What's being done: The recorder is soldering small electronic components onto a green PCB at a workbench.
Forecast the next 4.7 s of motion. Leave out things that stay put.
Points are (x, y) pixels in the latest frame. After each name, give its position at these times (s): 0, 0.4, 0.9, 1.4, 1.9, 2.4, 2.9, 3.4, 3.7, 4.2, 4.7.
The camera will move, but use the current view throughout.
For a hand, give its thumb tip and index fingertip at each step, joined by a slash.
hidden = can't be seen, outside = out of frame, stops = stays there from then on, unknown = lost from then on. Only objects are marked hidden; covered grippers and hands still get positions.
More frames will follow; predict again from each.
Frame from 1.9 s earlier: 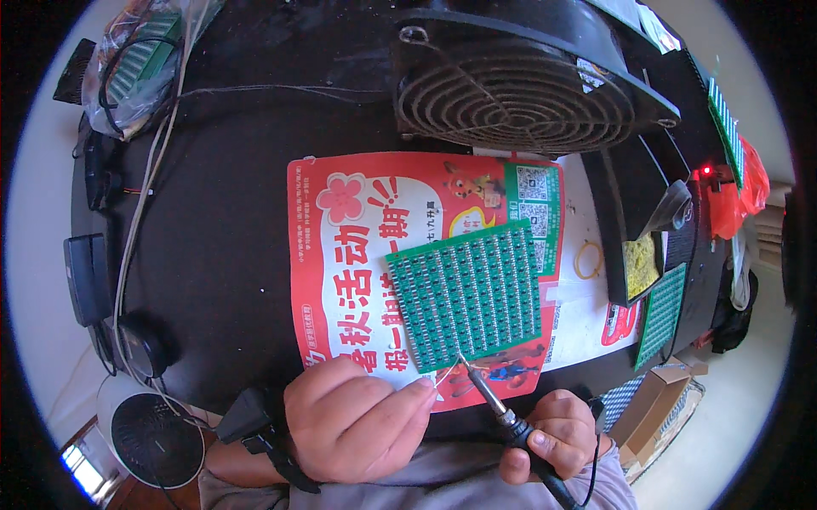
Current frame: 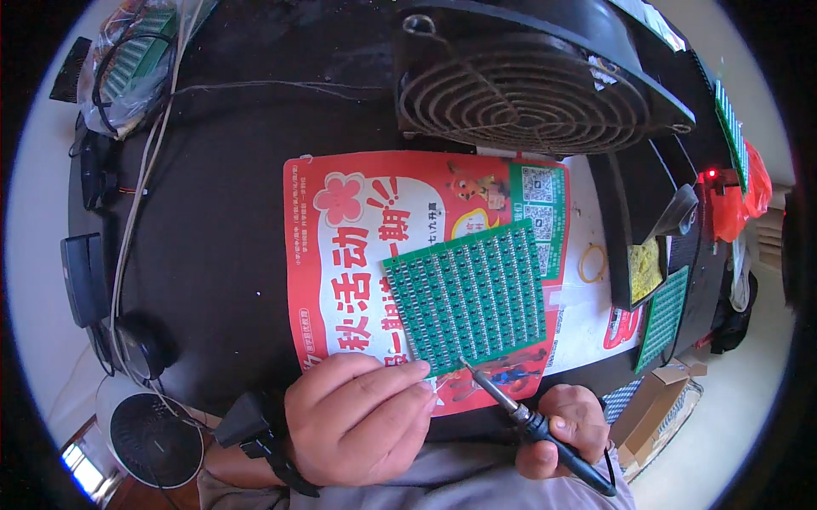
black-handled soldering iron: (534, 425) (538, 427) (538, 423) (540, 423) (548, 427) (550, 430) (710, 328) (699, 296) (684, 343) (556, 386) (511, 376)
thin solder wire: (443, 380) (445, 380) (445, 379) (445, 380) (448, 382) (445, 387) (129, 359) (399, 310) (392, 319) (379, 313) (376, 318)
left hand: (423, 396)/(426, 390) (421, 396)/(425, 393) (424, 396)/(425, 392) (424, 396)/(424, 393) (423, 396)/(426, 393) (424, 400)/(428, 395) (91, 426)/(76, 375) (349, 337)/(348, 314) (341, 337)/(347, 323) (336, 328)/(336, 320) (337, 334)/(332, 326)
right hand: (538, 448)/(560, 422) (540, 448)/(563, 420) (543, 448)/(565, 420) (543, 444)/(565, 416) (553, 448)/(573, 420) (559, 450)/(578, 424) (693, 359)/(719, 345) (670, 332)/(702, 299) (675, 384)/(697, 347) (540, 439)/(592, 381) (501, 408)/(530, 367)

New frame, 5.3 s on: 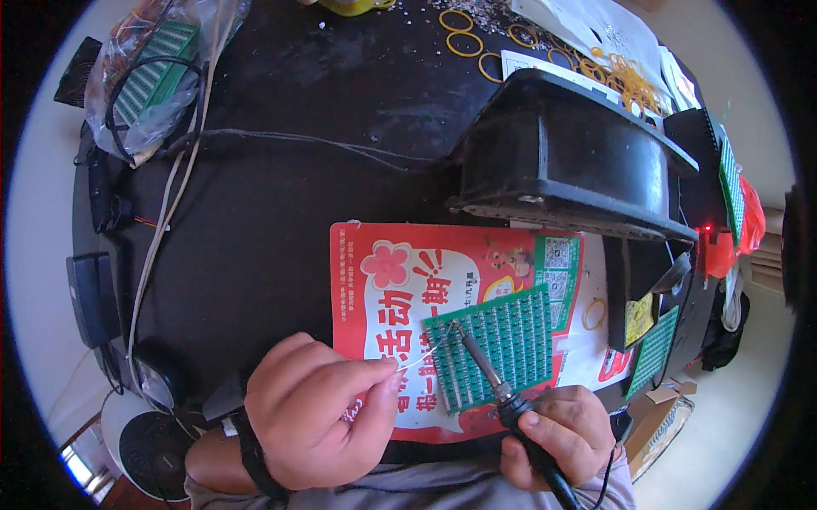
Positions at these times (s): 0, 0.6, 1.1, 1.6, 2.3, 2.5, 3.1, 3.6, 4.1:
black-handled soldering iron: (514, 411) (510, 417) (507, 418) (508, 418) (505, 419) (507, 423) stops
thin solder wire: (423, 358) (431, 358) (436, 360) (438, 361) (436, 358) (436, 360) (434, 369) (433, 381) (432, 376)
left hand: (382, 372)/(387, 371) (394, 376)/(400, 371) (405, 380)/(412, 374) (403, 381)/(414, 373) (400, 378)/(412, 371) (400, 381)/(409, 374) (385, 381)/(389, 379) (399, 392)/(402, 391) (399, 388)/(402, 390)
right hand: (502, 434)/(522, 414) (497, 442)/(514, 426) (492, 444)/(515, 426) (494, 444)/(518, 423) (491, 446)/(517, 426) (494, 448)/(519, 431) (497, 450)/(519, 434) (498, 444)/(524, 429) (503, 451)/(524, 435)

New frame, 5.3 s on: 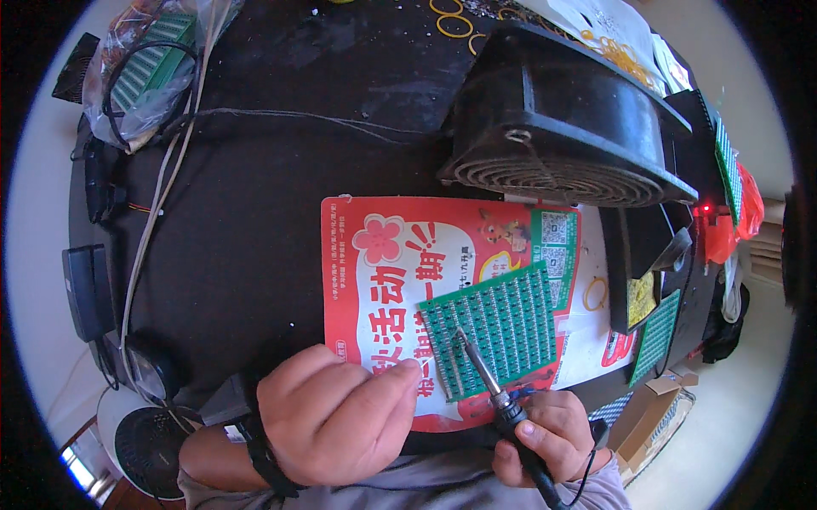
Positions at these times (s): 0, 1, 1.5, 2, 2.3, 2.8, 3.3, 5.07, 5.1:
black-handled soldering iron: (509, 417) (511, 423) (509, 420) (538, 439) (525, 426) (512, 421) (511, 426) (512, 435) (513, 437)
thin solder wire: (437, 357) (444, 358) (427, 386) (439, 383) (417, 386) (429, 384) (435, 382) (442, 383) (444, 384)
left hand: (404, 376)/(408, 374) (408, 380)/(414, 379) (365, 412)/(356, 403) (371, 393)/(372, 387) (382, 401)/(383, 398) (392, 405)/(391, 404) (399, 404)/(399, 402) (407, 405)/(414, 399) (407, 405)/(415, 399)
right hand: (503, 439)/(524, 427) (506, 443)/(526, 437) (501, 439)/(519, 429) (518, 456)/(555, 439) (506, 448)/(542, 422) (498, 440)/(526, 421) (506, 439)/(533, 430) (499, 448)/(531, 442) (502, 450)/(533, 444)

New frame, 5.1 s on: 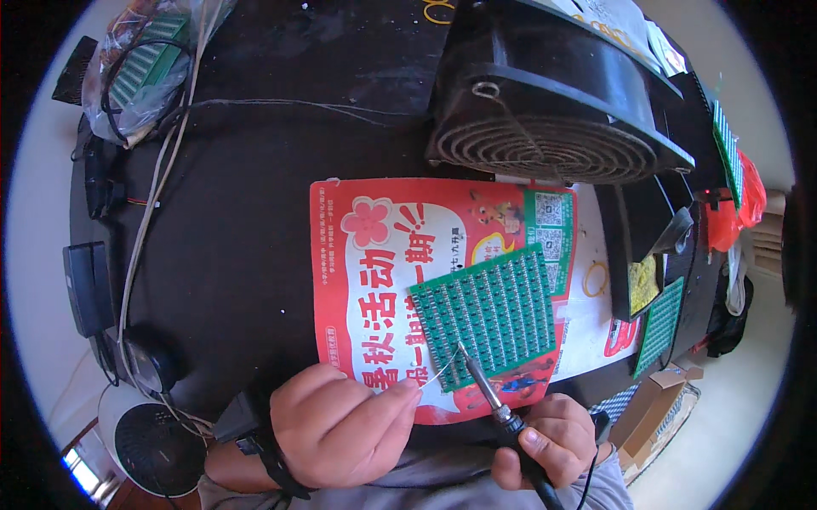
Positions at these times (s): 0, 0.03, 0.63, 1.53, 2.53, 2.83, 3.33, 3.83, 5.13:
thin solder wire: (438, 374) (440, 374) (441, 374) (436, 385) (441, 382) (442, 382) (445, 383) (446, 382) (453, 387)
left hand: (402, 396)/(408, 389) (402, 396)/(409, 390) (412, 394)/(412, 392) (401, 393)/(404, 389) (408, 402)/(412, 398) (409, 403)/(413, 399) (409, 405)/(415, 400) (412, 403)/(419, 398) (416, 406)/(426, 402)

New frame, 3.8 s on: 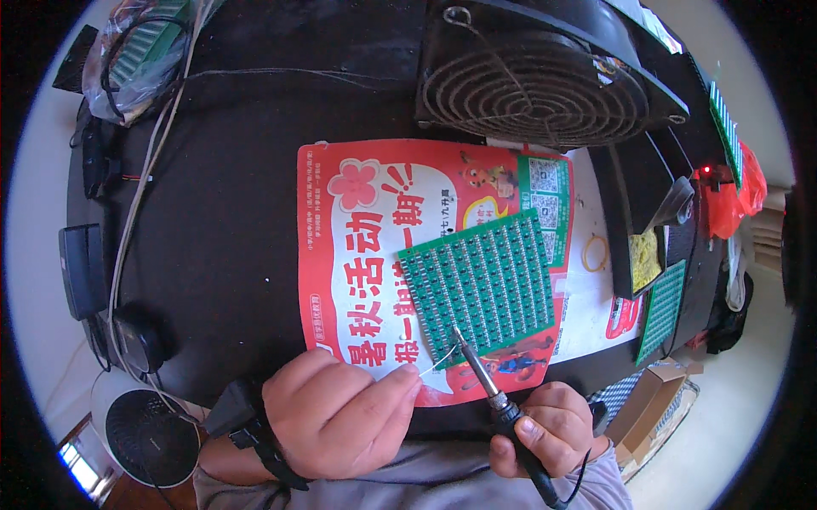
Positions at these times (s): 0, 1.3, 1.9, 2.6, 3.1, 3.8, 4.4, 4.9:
black-handled soldering iron: (506, 416) (516, 419) (518, 419) (522, 424) (523, 425) (521, 423) (529, 425) (532, 424)
thin solder wire: (439, 362) (446, 369) (450, 368) stops
left hand: (403, 385)/(409, 378) (407, 389)/(417, 383) (408, 394)/(425, 382) (409, 395)/(425, 381) (408, 395)/(421, 386) (408, 397)/(424, 382) stops
right hand: (494, 435)/(520, 427) (501, 440)/(527, 428) (506, 441)/(530, 430) (508, 444)/(536, 431) (509, 444)/(537, 432) (509, 443)/(541, 429) (512, 443)/(548, 428) (518, 442)/(552, 428)

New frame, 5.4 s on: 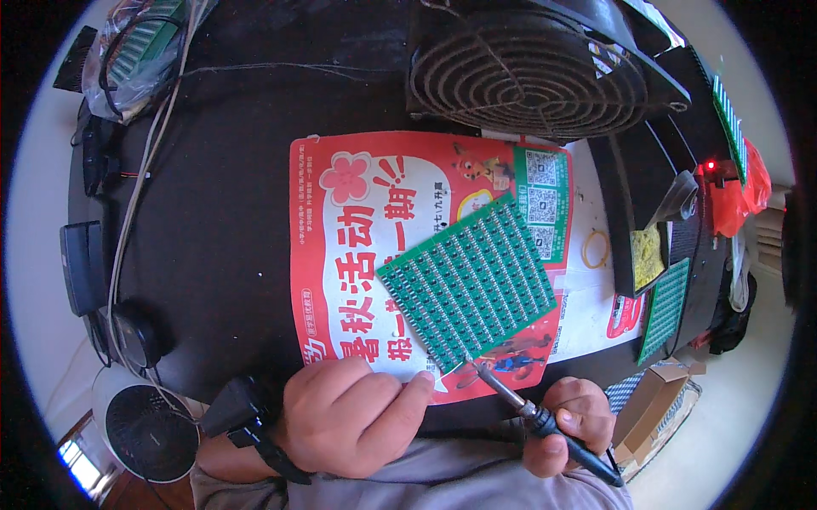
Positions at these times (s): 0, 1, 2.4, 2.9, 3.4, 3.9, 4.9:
black-handled soldering iron: (539, 419) (556, 409) (562, 402) (566, 407) (581, 408) (664, 284) (580, 411)
thin solder wire: (449, 372) (450, 374) (454, 369) (452, 372) (250, 326) (403, 347) (447, 369)
left hand: (403, 397)/(422, 381) (403, 400)/(421, 384) (408, 393)/(427, 380) (408, 394)/(424, 380) (185, 344)/(183, 324) (370, 347)/(369, 344) (408, 380)/(406, 389)
right hand: (533, 439)/(571, 413) (579, 426)/(587, 401) (584, 417)/(588, 391) (588, 419)/(594, 395) (608, 424)/(610, 394) (641, 292)/(675, 276) (575, 426)/(602, 391)

